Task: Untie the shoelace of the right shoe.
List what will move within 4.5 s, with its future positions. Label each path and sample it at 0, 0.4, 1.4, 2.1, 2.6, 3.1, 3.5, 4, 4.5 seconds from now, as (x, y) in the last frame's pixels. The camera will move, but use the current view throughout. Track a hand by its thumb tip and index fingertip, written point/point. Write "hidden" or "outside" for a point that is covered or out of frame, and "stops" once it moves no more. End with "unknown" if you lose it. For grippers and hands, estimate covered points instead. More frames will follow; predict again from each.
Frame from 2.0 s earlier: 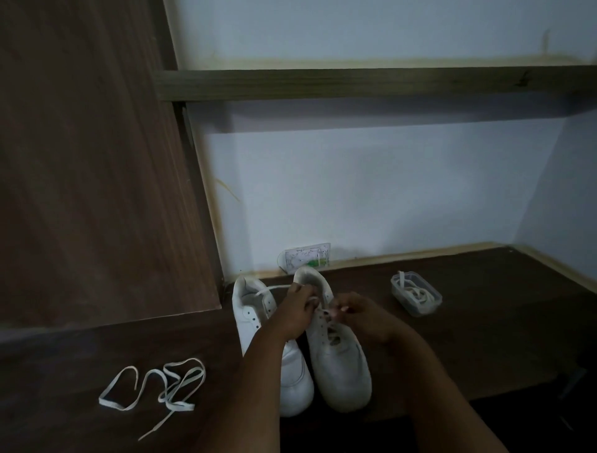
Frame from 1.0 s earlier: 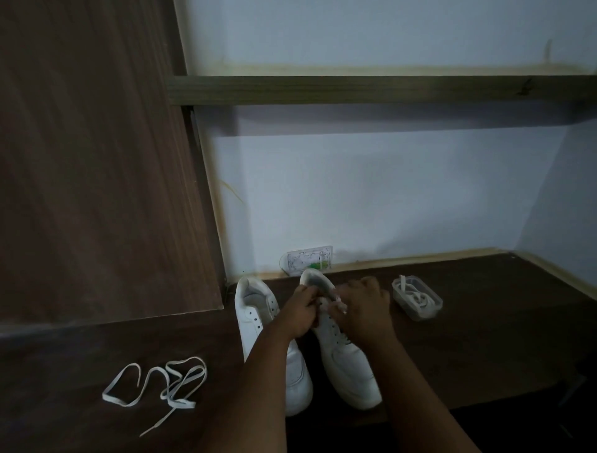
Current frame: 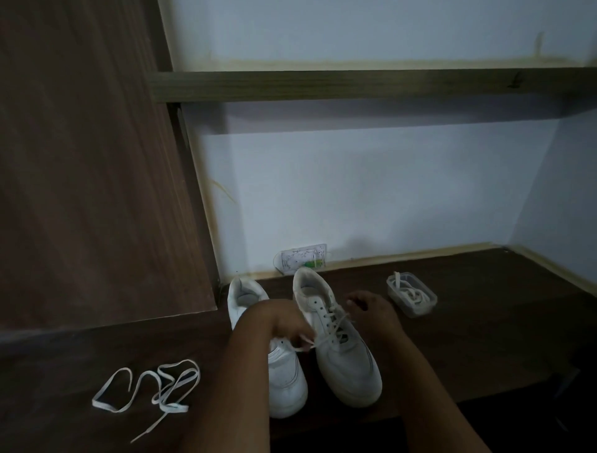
white shoelace: (326, 333) (321, 341) (334, 333) (331, 328) (356, 310) (336, 331) (368, 317) (334, 338) (332, 336)
left hand: (316, 329)/(308, 341) (322, 294)/(323, 314) (327, 295)/(325, 306) (325, 292)/(321, 307) (324, 290)/(322, 298) (323, 296)/(318, 303) (320, 298)/(320, 297) (330, 316)/(316, 317) (321, 287)/(299, 296)
right hand: (347, 305)/(344, 301) (322, 304)/(330, 322) (356, 300)/(346, 306) (346, 288)/(349, 283) (408, 300)/(399, 294) (339, 307)/(340, 316) (459, 295)/(444, 299) (337, 310)/(323, 304) (337, 314)/(330, 311)

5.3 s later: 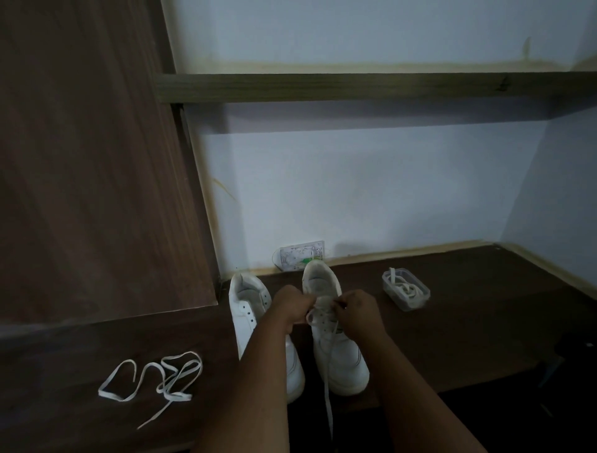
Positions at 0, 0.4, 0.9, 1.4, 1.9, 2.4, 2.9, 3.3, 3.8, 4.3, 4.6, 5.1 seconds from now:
white shoelace: (326, 322) (325, 318) (329, 322) (334, 322) (326, 318) (331, 319) (336, 317) (357, 318) (337, 309) (335, 310) (339, 310) (337, 304)
left hand: (314, 300)/(314, 306) (313, 303)/(317, 306) (314, 301)/(319, 306) (318, 292)/(320, 309) (315, 297)/(311, 297) (327, 279)/(308, 296) (322, 292)/(317, 309) (317, 294)/(315, 314) (307, 278)/(318, 281) (354, 296)/(332, 302) (336, 316)/(337, 311) (318, 284)/(319, 270)
right hand: (333, 301)/(334, 306) (332, 298)/(331, 299) (320, 299)/(326, 305) (336, 285)/(349, 296) (326, 311)/(326, 304) (340, 299)/(338, 303) (358, 285)/(361, 276) (417, 287)/(421, 281) (335, 286)/(326, 284) (342, 296)/(346, 291) (353, 293)/(354, 287) (343, 297)/(345, 299)

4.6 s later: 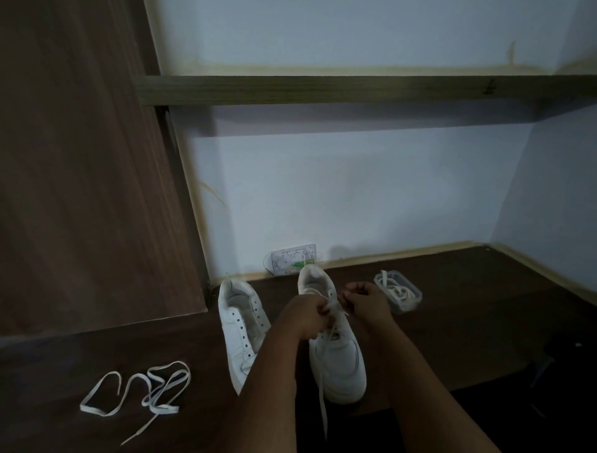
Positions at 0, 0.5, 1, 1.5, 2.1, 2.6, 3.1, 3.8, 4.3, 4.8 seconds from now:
white shoelace: (331, 316) (328, 309) (333, 314) (309, 304) (309, 319) (349, 309) (333, 326) (350, 320) (378, 314) (327, 324)
left hand: (328, 321)/(329, 317) (310, 289)/(310, 275) (330, 305)/(338, 307) (246, 265)/(237, 266) (303, 309)/(303, 306) (321, 332)/(312, 332) (326, 310)/(321, 320) (326, 318)/(318, 322) (320, 315)/(320, 319) (315, 318)/(312, 311)
right hand: (345, 297)/(346, 291) (335, 302)/(337, 303) (340, 301)/(339, 302) (345, 304)/(342, 301) (323, 308)/(327, 292) (394, 276)/(389, 277) (339, 312)/(332, 300) (364, 298)/(367, 305) (322, 306)/(327, 309) (328, 314)/(328, 309)

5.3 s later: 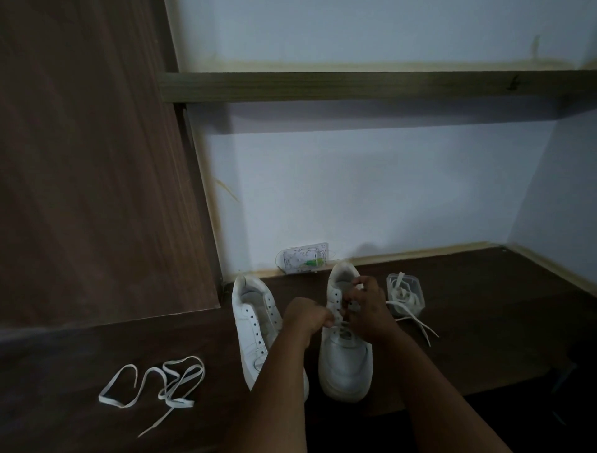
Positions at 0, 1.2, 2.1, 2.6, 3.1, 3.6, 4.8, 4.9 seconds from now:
white sneaker: (344, 340) (353, 346) stops
white shoelace: (341, 324) (349, 330) (354, 328) (350, 332) (329, 335) (348, 334) stops
left hand: (333, 321)/(330, 321) (344, 326)/(338, 319) (335, 307)/(342, 304) (352, 286)/(356, 295) (284, 274)/(285, 268) (351, 300)/(345, 295) (342, 300)/(342, 304) (344, 299)/(344, 304)
right hand: (343, 312)/(345, 304) (347, 318)/(346, 309) (373, 314)/(367, 308) (361, 276)/(364, 264) (352, 319)/(366, 331) (380, 340)/(383, 351) (389, 324)/(395, 323) (356, 320)/(358, 318)

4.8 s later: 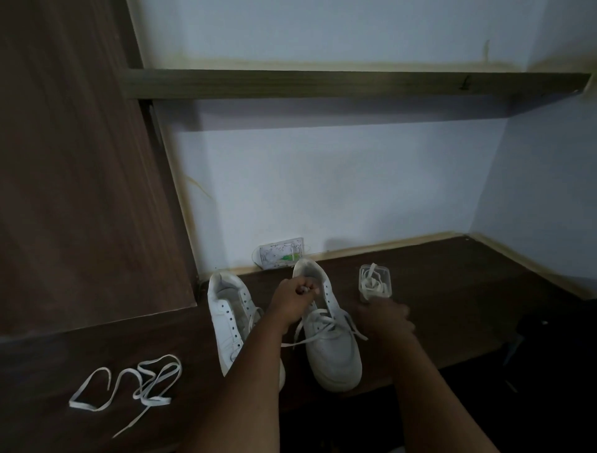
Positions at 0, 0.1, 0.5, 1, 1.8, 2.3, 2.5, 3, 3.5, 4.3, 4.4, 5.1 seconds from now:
white shoelace: (325, 324) (322, 326) (353, 323) (351, 328) (291, 325) (359, 313) (355, 320) (325, 315) (325, 312) (329, 313) (320, 318) (325, 312)
left hand: (316, 291)/(315, 294) (318, 290)/(317, 294) (318, 291)/(319, 293) (332, 323)/(326, 306) (245, 279)/(240, 288) (324, 294)/(308, 301) (325, 297)/(306, 307) (310, 307)/(310, 315) (316, 296)/(311, 308) (321, 297)/(312, 315) (316, 297)/(310, 314) (309, 301)/(308, 318)
right hand: (360, 311)/(366, 310) (329, 309)/(331, 307) (427, 329)/(437, 335) (363, 297)/(345, 285) (332, 329)/(333, 320) (420, 293)/(411, 314) (388, 304)/(393, 291) (341, 306)/(339, 310) (331, 299)/(332, 301) (331, 294)/(335, 285) (319, 313)/(320, 308) (337, 302)/(337, 305)

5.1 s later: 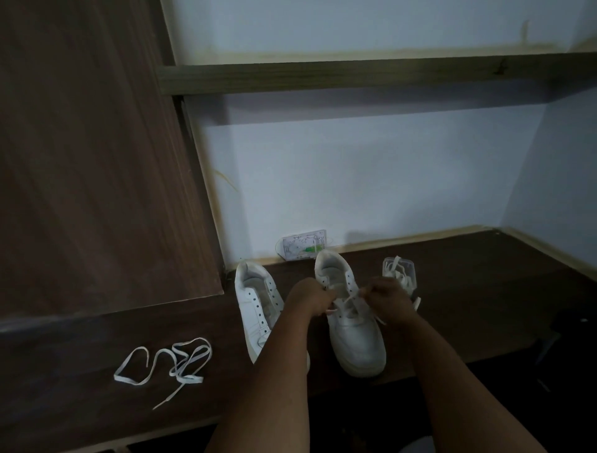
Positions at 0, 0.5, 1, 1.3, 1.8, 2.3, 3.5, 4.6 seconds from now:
white shoelace: (349, 303) (348, 310) (394, 327) (411, 322) (402, 332) (346, 312) (386, 337) (322, 328)
left hand: (333, 292)/(331, 308) (338, 290)/(333, 306) (346, 302)/(343, 295) (347, 304)/(347, 282) (346, 308)/(349, 290) (331, 302)/(331, 302) (360, 304)/(355, 292) (290, 257)/(293, 276)
right hand: (361, 293)/(361, 296) (344, 311)/(344, 309) (399, 290)/(401, 290) (346, 288)/(355, 304) (345, 290)/(358, 304) (362, 294)/(366, 304) (363, 293)/(369, 309) (363, 294)/(364, 296)

